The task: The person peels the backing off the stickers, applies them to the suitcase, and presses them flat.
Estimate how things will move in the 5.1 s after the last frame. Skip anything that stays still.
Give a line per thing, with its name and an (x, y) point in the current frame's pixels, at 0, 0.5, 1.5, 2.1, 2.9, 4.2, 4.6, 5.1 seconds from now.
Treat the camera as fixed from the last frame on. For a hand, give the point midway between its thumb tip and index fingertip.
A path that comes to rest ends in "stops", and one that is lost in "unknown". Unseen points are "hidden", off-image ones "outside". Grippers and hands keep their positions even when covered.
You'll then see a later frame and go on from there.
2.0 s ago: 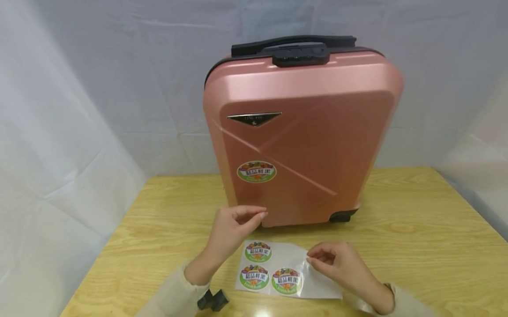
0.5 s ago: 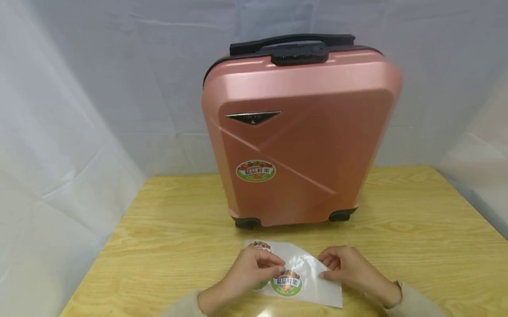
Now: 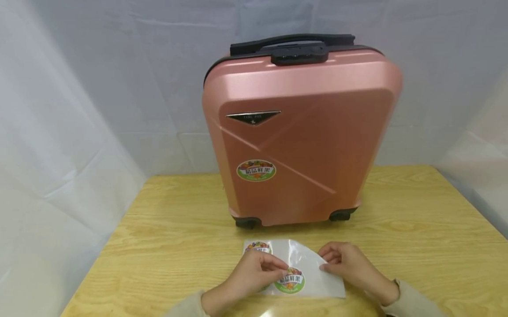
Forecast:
white sticker backing sheet: (291, 269) (291, 268) (281, 279) (283, 262) stops
oval fruit sticker: (290, 280) (294, 279) (283, 290) (290, 273) (289, 272) (295, 267) stops
left hand: (281, 269) (287, 270) (290, 272) (289, 268) (291, 267) (295, 261) stops
right hand: (310, 258) (311, 251) (305, 273) (305, 256) (305, 261) (300, 262) (299, 260) (295, 259)

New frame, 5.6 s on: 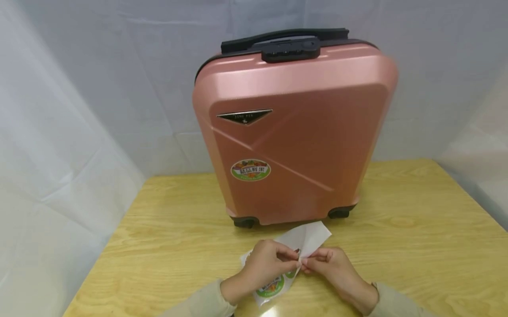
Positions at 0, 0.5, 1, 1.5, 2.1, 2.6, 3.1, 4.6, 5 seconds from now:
oval fruit sticker: (292, 262) (294, 259) (295, 258) (294, 260) (292, 261) (288, 260) (286, 259) (280, 257) (279, 257)
left hand: (292, 259) (291, 258) (289, 260) (284, 259) (279, 257) (276, 255) (275, 252) (269, 247) (267, 247)

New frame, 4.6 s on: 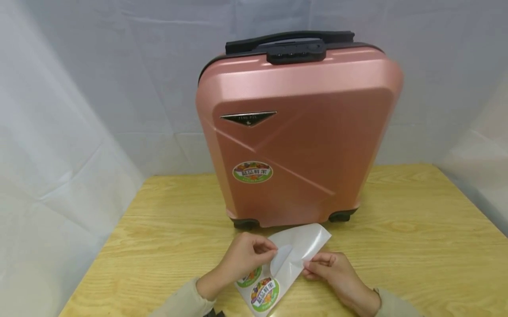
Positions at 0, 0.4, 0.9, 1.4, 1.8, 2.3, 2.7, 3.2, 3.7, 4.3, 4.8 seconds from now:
oval fruit sticker: (280, 260) (279, 260) (279, 259) (281, 256) (282, 253) (288, 250) (289, 245) (293, 241) (294, 237) (292, 231) (291, 234)
left hand: (269, 250) (267, 250) (265, 245) (267, 242) (268, 240) (272, 239) (273, 240) (279, 245) (278, 245) (268, 232) (268, 231)
right hand: (296, 261) (296, 262) (296, 263) (298, 269) (300, 264) (293, 244) (290, 237) (291, 235) (292, 237) (299, 236) (298, 238)

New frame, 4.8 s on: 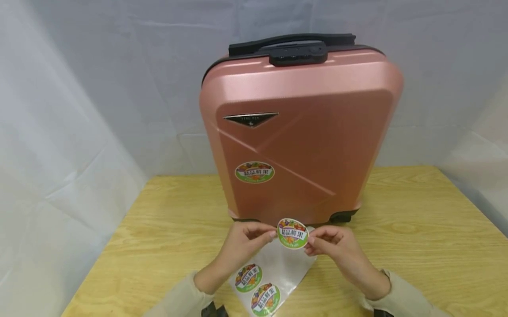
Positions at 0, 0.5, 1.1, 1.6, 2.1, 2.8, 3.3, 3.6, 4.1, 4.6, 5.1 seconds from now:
oval fruit sticker: (292, 233) (291, 234) (290, 232) (286, 226) (283, 219) (274, 210) (268, 206) (264, 204) (260, 204) stops
left hand: (269, 231) (269, 232) (268, 233) (263, 228) (261, 223) (252, 214) (246, 209) (243, 206) (238, 206) stops
right hand: (299, 238) (300, 239) (301, 236) (297, 228) (293, 219) (283, 211) (278, 204) (275, 203) (271, 204) stops

